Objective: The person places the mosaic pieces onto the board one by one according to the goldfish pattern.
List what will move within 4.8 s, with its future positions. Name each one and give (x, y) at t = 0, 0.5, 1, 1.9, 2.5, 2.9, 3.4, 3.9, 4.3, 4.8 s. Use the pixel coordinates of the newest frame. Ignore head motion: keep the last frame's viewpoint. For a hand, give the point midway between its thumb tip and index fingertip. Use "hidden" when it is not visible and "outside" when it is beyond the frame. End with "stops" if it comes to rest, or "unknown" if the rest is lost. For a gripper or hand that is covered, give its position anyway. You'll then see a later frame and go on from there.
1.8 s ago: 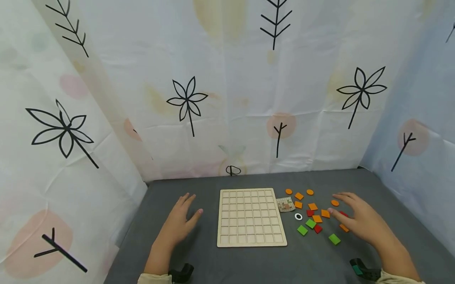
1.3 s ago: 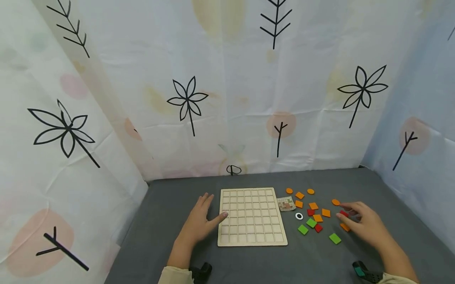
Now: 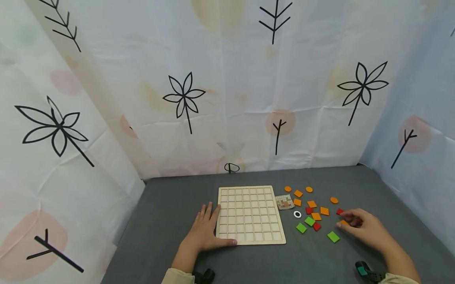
green square tile: (333, 237) (333, 237) (333, 237) (333, 238) (326, 223) (295, 206) (274, 200) (270, 202) stops
right hand: (339, 221) (342, 220) (347, 219) (334, 239) (325, 226) (294, 208) (273, 203) (269, 204) (269, 204) (286, 202)

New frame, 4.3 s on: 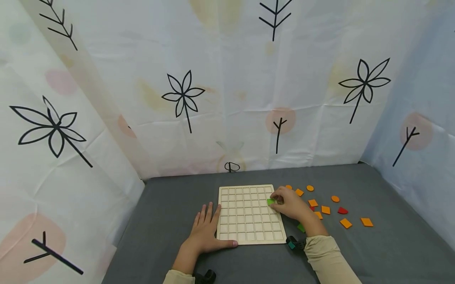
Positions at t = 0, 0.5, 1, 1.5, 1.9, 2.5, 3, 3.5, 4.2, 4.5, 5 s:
green square tile: (311, 221) (311, 221) (311, 221) (311, 221) (312, 220) (293, 206) (267, 202) (263, 204) stops
right hand: (270, 204) (287, 202) (303, 217) (308, 225) (309, 224) (292, 209) (266, 204) (263, 205) (272, 202) (285, 211) (298, 227)

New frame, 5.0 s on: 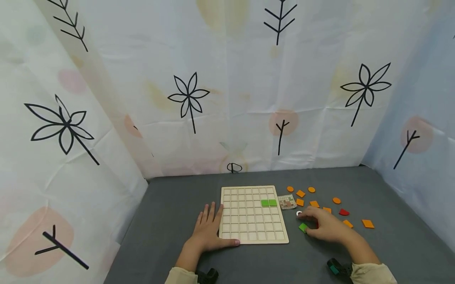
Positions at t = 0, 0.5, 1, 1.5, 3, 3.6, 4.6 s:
green square tile: (304, 228) (304, 229) (304, 231) (289, 215) (264, 197) stops
right hand: (299, 227) (302, 233) (303, 235) (288, 217) (263, 197) (264, 195) (314, 201)

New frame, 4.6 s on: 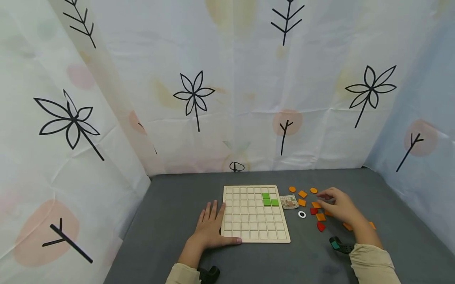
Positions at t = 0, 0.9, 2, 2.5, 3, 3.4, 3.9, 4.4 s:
orange square tile: (316, 205) (316, 205) (316, 199) (279, 200) (260, 209) stops
right hand: (316, 201) (316, 208) (315, 204) (279, 205) (259, 213) stops

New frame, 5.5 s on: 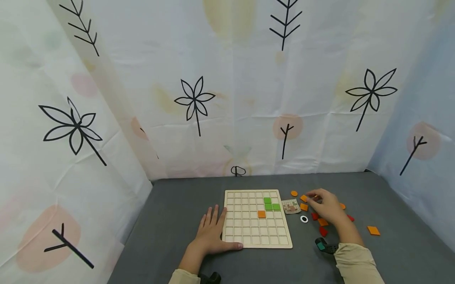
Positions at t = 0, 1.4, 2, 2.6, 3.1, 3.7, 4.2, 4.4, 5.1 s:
orange square tile: (304, 198) (305, 198) (300, 194) (265, 212) (261, 224) stops
right hand: (306, 200) (305, 201) (299, 198) (264, 217) (260, 227) (261, 225) (261, 226) (261, 226) (292, 206)

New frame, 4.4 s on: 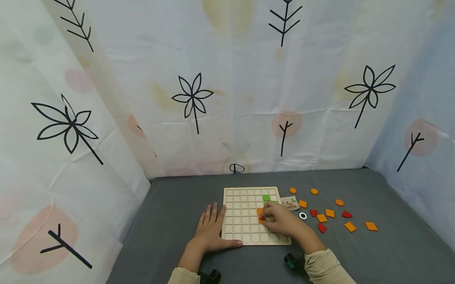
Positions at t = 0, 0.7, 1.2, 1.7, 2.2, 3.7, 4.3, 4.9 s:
orange square tile: (303, 204) (303, 204) (303, 204) (303, 204) (303, 203) (262, 225) stops
right hand: (261, 224) (291, 203) (303, 208) (302, 209) (304, 208) (263, 230) stops

